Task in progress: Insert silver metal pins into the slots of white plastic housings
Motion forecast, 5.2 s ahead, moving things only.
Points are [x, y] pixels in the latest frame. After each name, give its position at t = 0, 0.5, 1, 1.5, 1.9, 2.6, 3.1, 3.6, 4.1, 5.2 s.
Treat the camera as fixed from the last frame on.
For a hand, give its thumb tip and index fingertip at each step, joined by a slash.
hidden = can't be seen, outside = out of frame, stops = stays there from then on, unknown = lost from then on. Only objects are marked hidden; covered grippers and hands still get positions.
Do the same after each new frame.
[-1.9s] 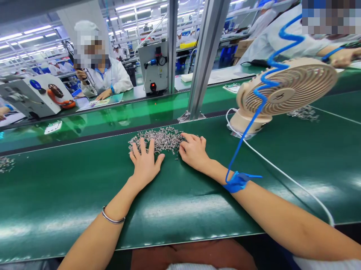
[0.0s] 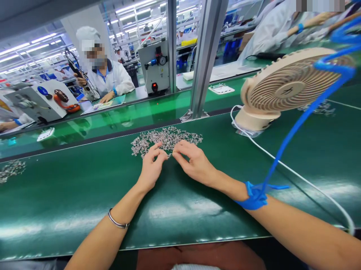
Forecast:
left hand: [167, 156]/[168, 162] [169, 158]/[167, 162] [170, 155]/[168, 154] [171, 160]/[170, 163] [171, 155]/[169, 163] [174, 160]/[174, 162] [167, 156]/[172, 153] [167, 158]/[171, 158] [166, 159]/[165, 166] [163, 156]/[167, 161]
right hand: [174, 152]/[175, 160] [177, 154]/[172, 157] [176, 150]/[174, 156] [175, 154]/[175, 161] [174, 153]/[172, 159] [173, 155]/[169, 160] [169, 155]/[173, 161] [169, 156]/[173, 161] [174, 155]/[171, 162] [181, 146]/[177, 148]

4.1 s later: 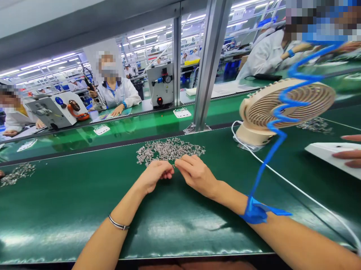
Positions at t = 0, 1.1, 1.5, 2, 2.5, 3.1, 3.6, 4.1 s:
white plastic housing: [334, 156] [334, 156] [334, 156] [307, 164] [262, 182] [171, 220] [179, 185] [184, 178]
left hand: [171, 167]/[170, 175] [168, 165]/[171, 170] [178, 174]/[180, 159] [195, 167]/[190, 150] [188, 163]/[190, 149] [190, 205]/[197, 177] [181, 183]/[165, 171] [194, 195]/[184, 176]
right hand: [179, 164]/[176, 170] [186, 156]/[182, 158] [198, 152]/[194, 152] [299, 157]/[334, 144] unknown

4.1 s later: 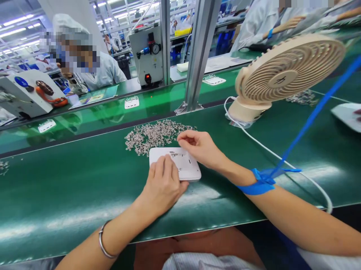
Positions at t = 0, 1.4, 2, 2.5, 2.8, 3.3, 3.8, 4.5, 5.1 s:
white plastic housing: [175, 165] [168, 164] [168, 164] [130, 192] [61, 191] [51, 193] stops
white plastic housing: [349, 117] [349, 117] [349, 117] [349, 117] [270, 148] [184, 182] [181, 187] [192, 178] [185, 184]
left hand: [185, 178]/[174, 160] [187, 178]/[180, 165] [184, 178]/[181, 164] [151, 187]/[145, 188] [89, 174]/[81, 178] [152, 153]/[153, 152] [172, 164]/[173, 171] [171, 171]/[180, 160] [196, 208]/[199, 191]
right hand: [180, 141]/[178, 143] [186, 154]/[178, 156] [183, 155]/[180, 155] [242, 138]/[287, 114] unknown

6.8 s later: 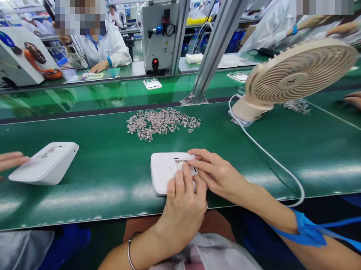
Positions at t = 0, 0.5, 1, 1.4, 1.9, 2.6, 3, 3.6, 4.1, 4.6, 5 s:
white plastic housing: [175, 173] [102, 172] outside stops
left hand: [198, 189]/[194, 177] [138, 170]/[133, 160] [130, 153]/[117, 136] [165, 132]/[153, 118] [165, 134]/[164, 123] [168, 135]/[167, 135] [174, 133]/[174, 133] [174, 134]/[170, 135] [171, 131]/[168, 138] [172, 131]/[166, 137] [174, 136]/[172, 139]
right hand: [198, 165]/[188, 165] [194, 154]/[195, 151] [185, 154]/[183, 145] [190, 132]/[189, 127] [182, 131]/[178, 127] [179, 123]/[176, 126] [177, 132]/[172, 135] [175, 133]/[172, 139] [180, 128]/[178, 135] [183, 125]/[179, 127] [175, 132]/[172, 134]

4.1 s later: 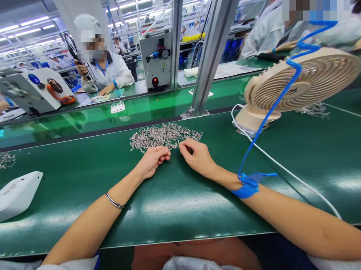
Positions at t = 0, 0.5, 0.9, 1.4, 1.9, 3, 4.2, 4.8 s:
left hand: [172, 149]/[170, 155] [173, 150]/[168, 155] [175, 154]/[174, 156] [177, 158]/[178, 162] [177, 159]/[179, 162] [177, 160]/[179, 162] [151, 145]/[142, 135] [113, 135]/[112, 132]
right hand: [182, 145]/[180, 152] [185, 142]/[181, 143] [177, 150]/[174, 151] [203, 132]/[195, 131] [190, 135]/[185, 129] [189, 134]/[187, 132] [194, 129]/[192, 134] [194, 129]/[196, 134]

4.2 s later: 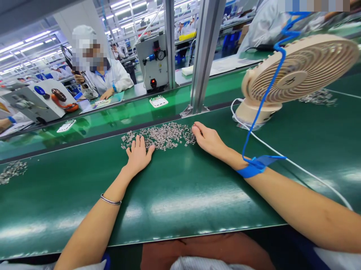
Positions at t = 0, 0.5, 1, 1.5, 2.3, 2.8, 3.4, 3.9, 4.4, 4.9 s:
white plastic housing: hidden hidden hidden hidden hidden hidden [310, 145] [310, 145] [282, 157] [260, 167]
left hand: [152, 145]/[143, 137] [115, 139]/[114, 135] [111, 136]/[106, 134] [114, 135]/[115, 132] [125, 135]/[129, 133] [122, 134]/[126, 132] [127, 134]/[127, 134] [122, 130]/[122, 128] [101, 108]/[99, 102] [138, 131]/[136, 113]
right hand: [193, 127]/[192, 132] [193, 127]/[195, 132] [192, 129]/[196, 133] [191, 129]/[195, 132] [189, 130]/[192, 133] [190, 130]/[194, 134] [189, 129]/[195, 132] [194, 125]/[196, 124] unknown

